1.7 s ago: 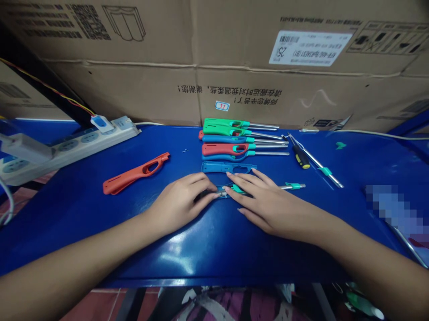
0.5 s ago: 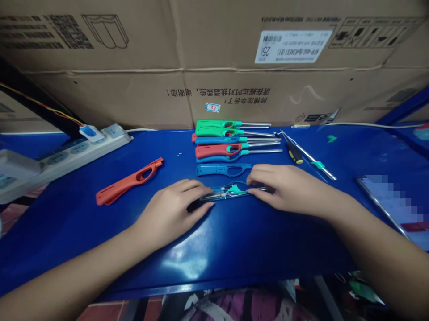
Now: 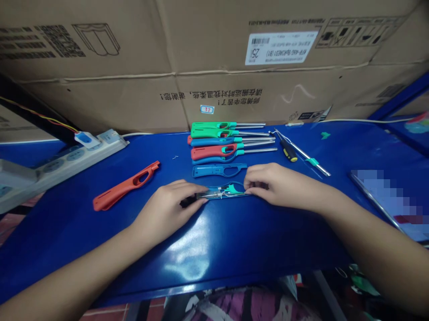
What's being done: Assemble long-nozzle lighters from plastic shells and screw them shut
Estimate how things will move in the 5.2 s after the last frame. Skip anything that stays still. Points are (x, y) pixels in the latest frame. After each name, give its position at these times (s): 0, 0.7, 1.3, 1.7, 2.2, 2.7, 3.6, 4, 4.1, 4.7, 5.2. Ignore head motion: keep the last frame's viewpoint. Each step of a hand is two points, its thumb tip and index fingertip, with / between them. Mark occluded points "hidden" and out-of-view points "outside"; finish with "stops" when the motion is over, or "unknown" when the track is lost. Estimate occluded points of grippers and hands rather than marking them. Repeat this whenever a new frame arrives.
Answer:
blue long-nozzle lighter body: (224, 193) (225, 192) (226, 191) (226, 193) (226, 193) (224, 191) (223, 202) (222, 203) (224, 198) (226, 184) (216, 176)
blue shell half: (218, 170) (218, 170) (221, 169) (225, 183) (223, 189) (221, 189) (219, 200) (219, 202) (220, 198) (221, 184) (213, 177)
left hand: (206, 200)/(210, 193) (205, 200)/(208, 194) (201, 191)/(207, 175) (205, 198)/(210, 181) (207, 202)/(211, 188) (208, 203)/(211, 188) (214, 213)/(216, 194) (214, 214)/(216, 198) (212, 211)/(213, 195) (208, 197)/(214, 184) (201, 190)/(206, 177)
right hand: (250, 189)/(249, 195) (249, 192)/(256, 190) (244, 165)/(246, 165) (240, 187)/(233, 173) (238, 193)/(231, 180) (239, 194)/(233, 186) (231, 205)/(226, 196) (231, 208)/(225, 197) (235, 203)/(229, 193) (244, 186)/(242, 176) (258, 166)/(258, 164)

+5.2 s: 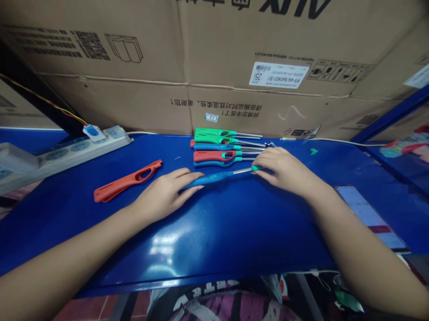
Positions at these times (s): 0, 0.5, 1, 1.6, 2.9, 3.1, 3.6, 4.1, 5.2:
blue long-nozzle lighter body: (216, 177) (210, 191) (211, 194) (220, 189) (230, 198) stops
blue shell half: (212, 178) (206, 191) (207, 194) (216, 188) (226, 197) (230, 198) (228, 195) stops
black and yellow screwdriver: (281, 160) (281, 160) (281, 160) (277, 154) (217, 147) (250, 157) (240, 165) (239, 167) (244, 168)
left hand: (202, 189)/(206, 178) (207, 199)/(204, 203) (208, 203)/(206, 203) (202, 196)/(205, 180) (209, 208)/(218, 193) (211, 208)/(220, 192) (211, 203)/(213, 197) (209, 201)/(213, 200) (212, 208)/(214, 206)
right hand: (254, 172)/(254, 171) (236, 189)/(232, 186) (234, 194)/(231, 191) (268, 162)/(273, 157) (219, 145)/(218, 145) (265, 132)/(255, 146) (254, 141)/(244, 157) (254, 139)/(243, 160) (259, 141)/(249, 160)

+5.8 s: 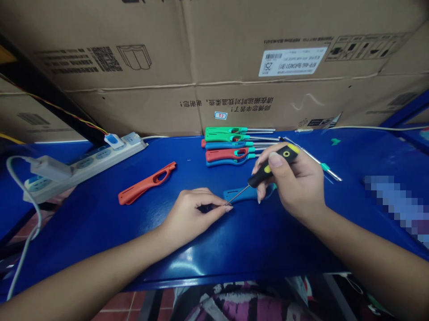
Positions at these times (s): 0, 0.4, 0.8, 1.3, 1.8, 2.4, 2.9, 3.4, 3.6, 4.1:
blue long-nozzle lighter body: (249, 193) (249, 193) (249, 193) (249, 193) (245, 194) (243, 194) (241, 197) (238, 199) (239, 200) (237, 202)
blue shell half: (244, 193) (244, 193) (244, 193) (244, 193) (242, 194) (240, 195) (238, 197) (236, 199) stops
black and yellow screwdriver: (263, 173) (270, 182) (259, 183) (274, 169) (267, 168) (259, 169) (255, 172) (250, 174) (243, 168) (237, 176)
left hand: (230, 208)/(231, 208) (231, 209)/(231, 209) (234, 212)/(235, 211) (231, 205)/(231, 200) (234, 209)/(234, 196) (231, 209)/(234, 190) (233, 211)/(235, 192) (233, 212)/(236, 194) (233, 212)/(233, 196) (235, 215)/(232, 203)
right hand: (267, 153)/(262, 164) (260, 187)/(260, 156) (249, 197)/(246, 148) (263, 174)/(293, 138) (251, 183)/(269, 144) (243, 184)/(252, 145) (241, 189)/(248, 150) (242, 193)/(239, 152) (236, 187)/(233, 147) (224, 184)/(213, 158)

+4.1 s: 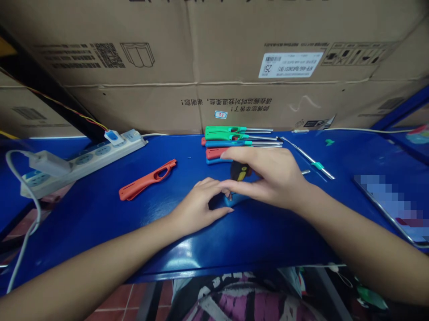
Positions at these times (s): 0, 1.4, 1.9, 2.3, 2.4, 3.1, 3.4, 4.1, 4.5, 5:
black and yellow screwdriver: (239, 171) (239, 166) (250, 170) (243, 171) (242, 169) (240, 170) (239, 165) (243, 172) (246, 173) (241, 173)
right hand: (226, 179)/(216, 154) (245, 168)/(228, 146) (239, 176)/(228, 151) (250, 171)/(230, 150) (243, 175)/(228, 152) (242, 174)/(227, 155) (243, 170)/(226, 146) (241, 178)/(227, 159) (239, 180)/(228, 161) (248, 176)/(225, 153)

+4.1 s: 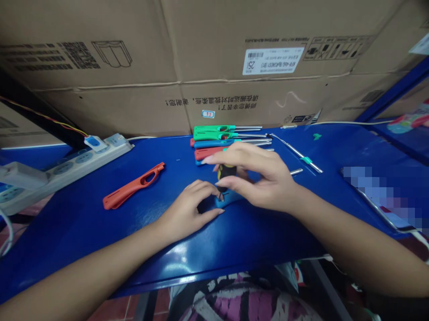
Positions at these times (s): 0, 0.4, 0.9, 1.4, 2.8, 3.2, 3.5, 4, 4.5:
black and yellow screwdriver: (225, 173) (228, 174) (223, 175) (230, 180) (231, 178) (232, 173) (233, 176) (227, 175) (224, 180)
right hand: (223, 180)/(208, 160) (222, 182)/(209, 163) (230, 177)/(205, 155) (226, 185)/(209, 173) (225, 187)/(210, 170) (230, 180)/(213, 159) (229, 180)/(213, 167) (234, 174)/(207, 163) (228, 184)/(207, 170)

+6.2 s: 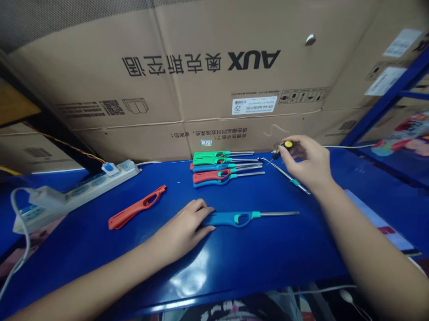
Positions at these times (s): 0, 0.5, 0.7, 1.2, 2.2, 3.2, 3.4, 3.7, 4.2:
blue long-nozzle lighter body: (233, 218) (219, 156) (217, 152) (219, 153) (221, 156) stops
blue shell half: (228, 218) (214, 156) (213, 152) (216, 152) stops
black and yellow screwdriver: (282, 149) (284, 150) (289, 150) (285, 152) (275, 167) (270, 168) stops
red shell half: (137, 208) (137, 208) (137, 208) (139, 208) (143, 208) (228, 191) (233, 222) (232, 222) (228, 219)
metal nozzle tube with green collar: (290, 177) (290, 177) (290, 177) (290, 177) (290, 177) (290, 177) (290, 177) (287, 167) (294, 169)
left hand: (214, 226)/(219, 212) (203, 163)/(202, 156) (202, 158)/(201, 153) (203, 155)/(203, 151) (144, 215)/(143, 210) (209, 212)/(212, 202) (209, 212)/(212, 202) (215, 224)/(218, 207) (211, 225)/(219, 218)
right hand: (281, 149)/(282, 143) (281, 151)/(280, 148) (286, 150)/(284, 149) (284, 154)/(282, 152) (268, 167)/(260, 165) (246, 186)/(249, 192) (243, 209)/(257, 209) (272, 171)/(283, 177) (286, 164)/(290, 165)

